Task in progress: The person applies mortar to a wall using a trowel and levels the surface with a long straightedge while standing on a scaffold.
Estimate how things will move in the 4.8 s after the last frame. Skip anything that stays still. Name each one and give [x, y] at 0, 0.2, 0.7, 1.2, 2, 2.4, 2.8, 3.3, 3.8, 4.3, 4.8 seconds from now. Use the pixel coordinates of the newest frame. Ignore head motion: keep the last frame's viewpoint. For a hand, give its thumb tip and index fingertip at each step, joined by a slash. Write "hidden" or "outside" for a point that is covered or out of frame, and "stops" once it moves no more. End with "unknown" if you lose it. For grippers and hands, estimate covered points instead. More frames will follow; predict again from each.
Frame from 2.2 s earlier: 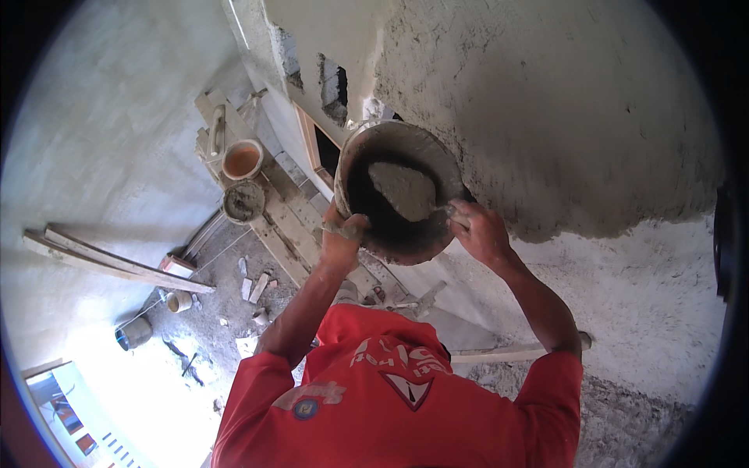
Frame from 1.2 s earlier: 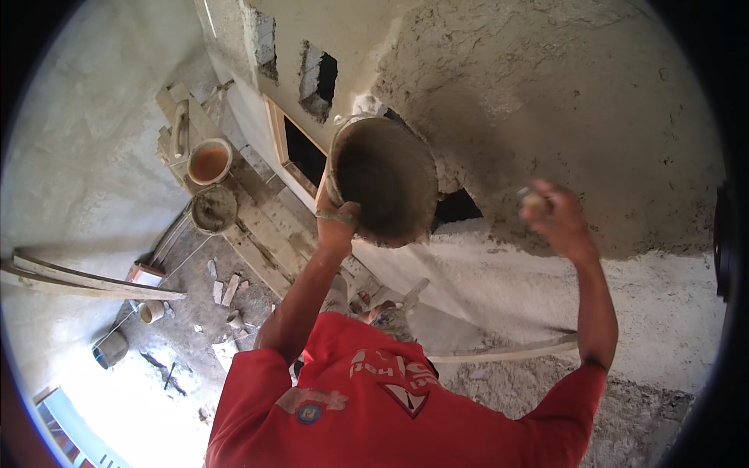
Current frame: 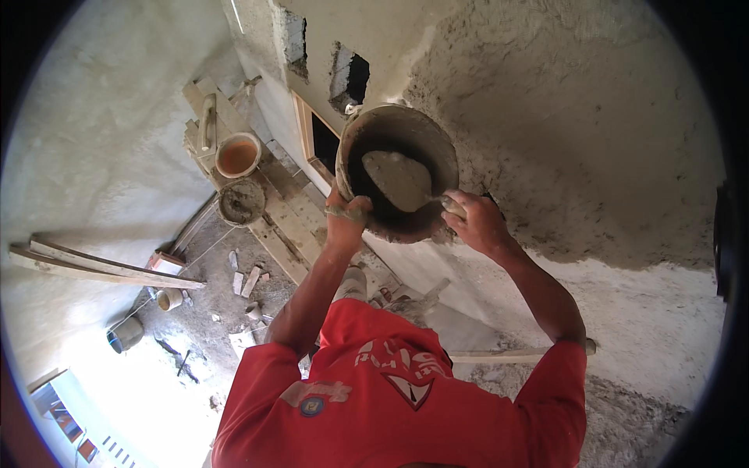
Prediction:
dark mortar bucket: [397, 173] [397, 162] [404, 158] [433, 190] [332, 223] [302, 222] [298, 228] stops
wooden-handled trowel: [417, 191] [422, 193] [607, 101] [423, 207] [302, 218] [302, 218] [302, 218] [302, 218] [308, 223] [266, 198] [251, 201]
left hand: [365, 204]/[362, 174] [371, 188]/[366, 165] [374, 186]/[367, 159] [394, 213]/[394, 187] [332, 248]/[327, 243] [314, 248]/[309, 243] [297, 248]/[284, 248] [295, 229]/[288, 220] [293, 236]/[283, 230] [306, 327]/[300, 328] [296, 300]/[288, 298]
right hand: [447, 217]/[449, 194] [459, 216]/[458, 186] [613, 144]/[616, 136] [481, 226]/[474, 212] [462, 321]/[463, 313] [464, 336]/[467, 335] [448, 308]/[450, 306] [401, 273]/[403, 266] [316, 216]/[320, 210] [269, 201]/[261, 194] [332, 246]/[323, 234]

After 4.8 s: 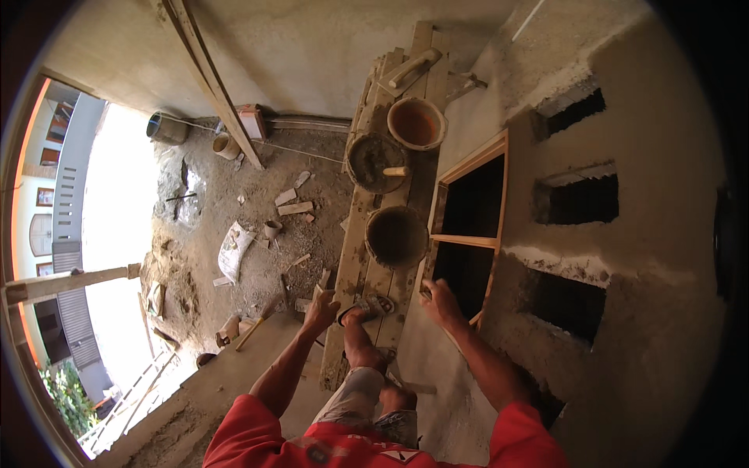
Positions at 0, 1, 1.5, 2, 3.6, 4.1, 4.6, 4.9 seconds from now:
long straightedge: hidden outside outside outside [534, 398] [534, 392] [569, 376] [602, 378]
left hand: [336, 305]/[329, 293] [483, 342]/[486, 326] [417, 369]/[420, 347] [494, 425]/[464, 409] [563, 415]/[549, 412] [563, 411]/[549, 408] [604, 404]/[592, 398] [646, 403]/[630, 398]
right hand: [421, 303]/[425, 283] outside outside unknown

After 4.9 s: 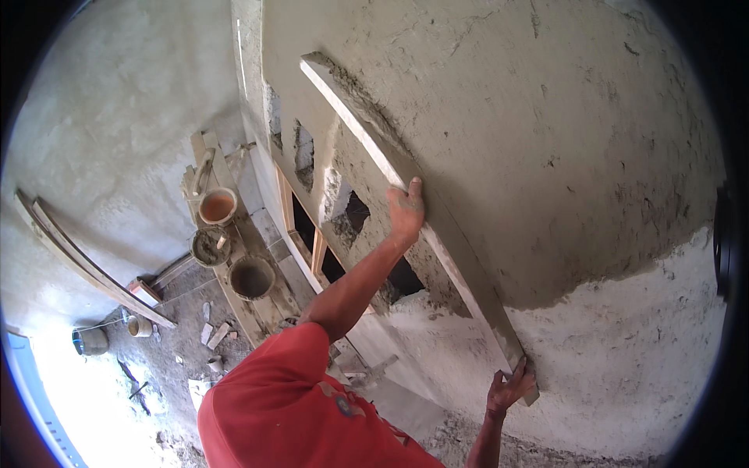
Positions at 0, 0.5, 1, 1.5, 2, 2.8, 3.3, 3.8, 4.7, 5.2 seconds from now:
long straightedge: [428, 220] [432, 231] [448, 192] [480, 143] [540, 150] [593, 171] [585, 177] [558, 190] [355, 261] [287, 252]
left hand: [416, 183]/[411, 198] [428, 209]/[417, 217] [442, 162]/[437, 167] [467, 89]/[457, 98] [541, 110]/[514, 109] [616, 162]/[575, 141] [616, 183]/[586, 160] [575, 190]/[546, 166] [353, 256]/[351, 251] [268, 259]/[279, 257]
right hand: [503, 375]/[525, 360] [510, 387]/[532, 373] [519, 374]/[547, 363] [543, 358]/[575, 345] [577, 388]/[606, 370] [606, 403]/[632, 393] [604, 407]/[628, 398] [599, 405]/[626, 395] [552, 393]/[580, 365] [325, 245]/[311, 209]

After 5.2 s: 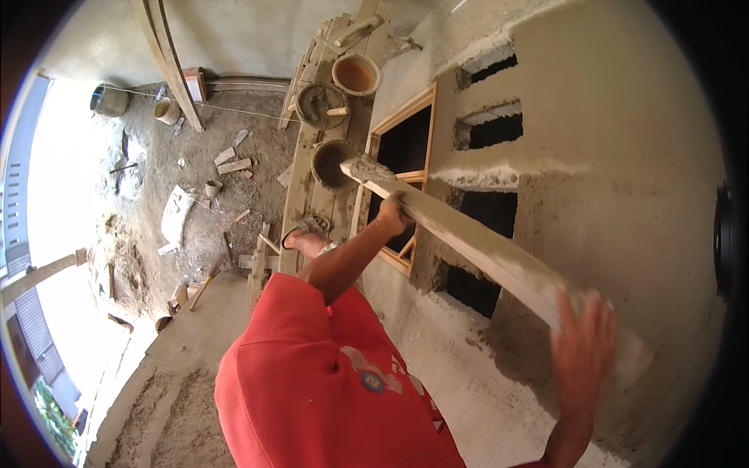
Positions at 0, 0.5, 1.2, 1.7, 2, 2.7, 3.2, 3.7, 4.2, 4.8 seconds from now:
long straightedge: [462, 234] [458, 220] [529, 313] [585, 319] [637, 330] [686, 360] [681, 375] hidden hidden hidden
left hand: [401, 190]/[408, 193] [385, 186]/[393, 189] [541, 308]/[539, 303] [598, 328]/[594, 317] [657, 342]/[656, 319] unknown
right hand: [555, 326]/[570, 293] [551, 279]/[548, 238] [469, 453]/[490, 449] [491, 442]/[506, 446] [512, 445]/[526, 453] [554, 465]/outside outside outside outside outside

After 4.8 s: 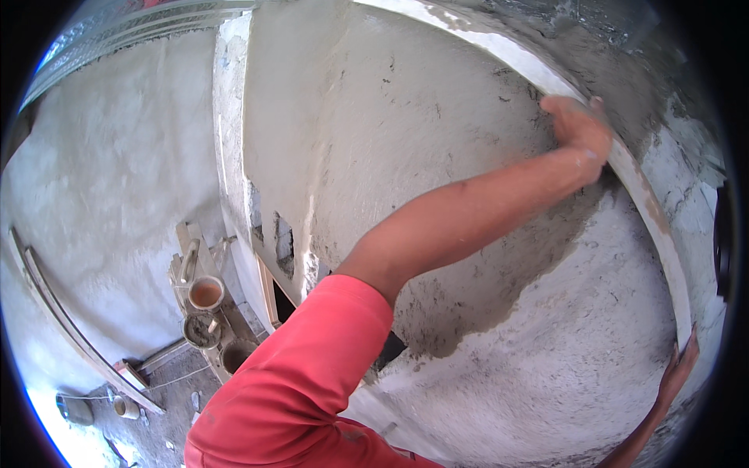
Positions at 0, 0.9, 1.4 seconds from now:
long straightedge: [603, 138] [474, 246] [334, 304]
left hand: [590, 104]/[569, 113] [476, 235]/[470, 235] [316, 291]/[329, 290]
right hand: [684, 349]/[696, 328] [615, 407]/[638, 373] [575, 360]/[570, 310]

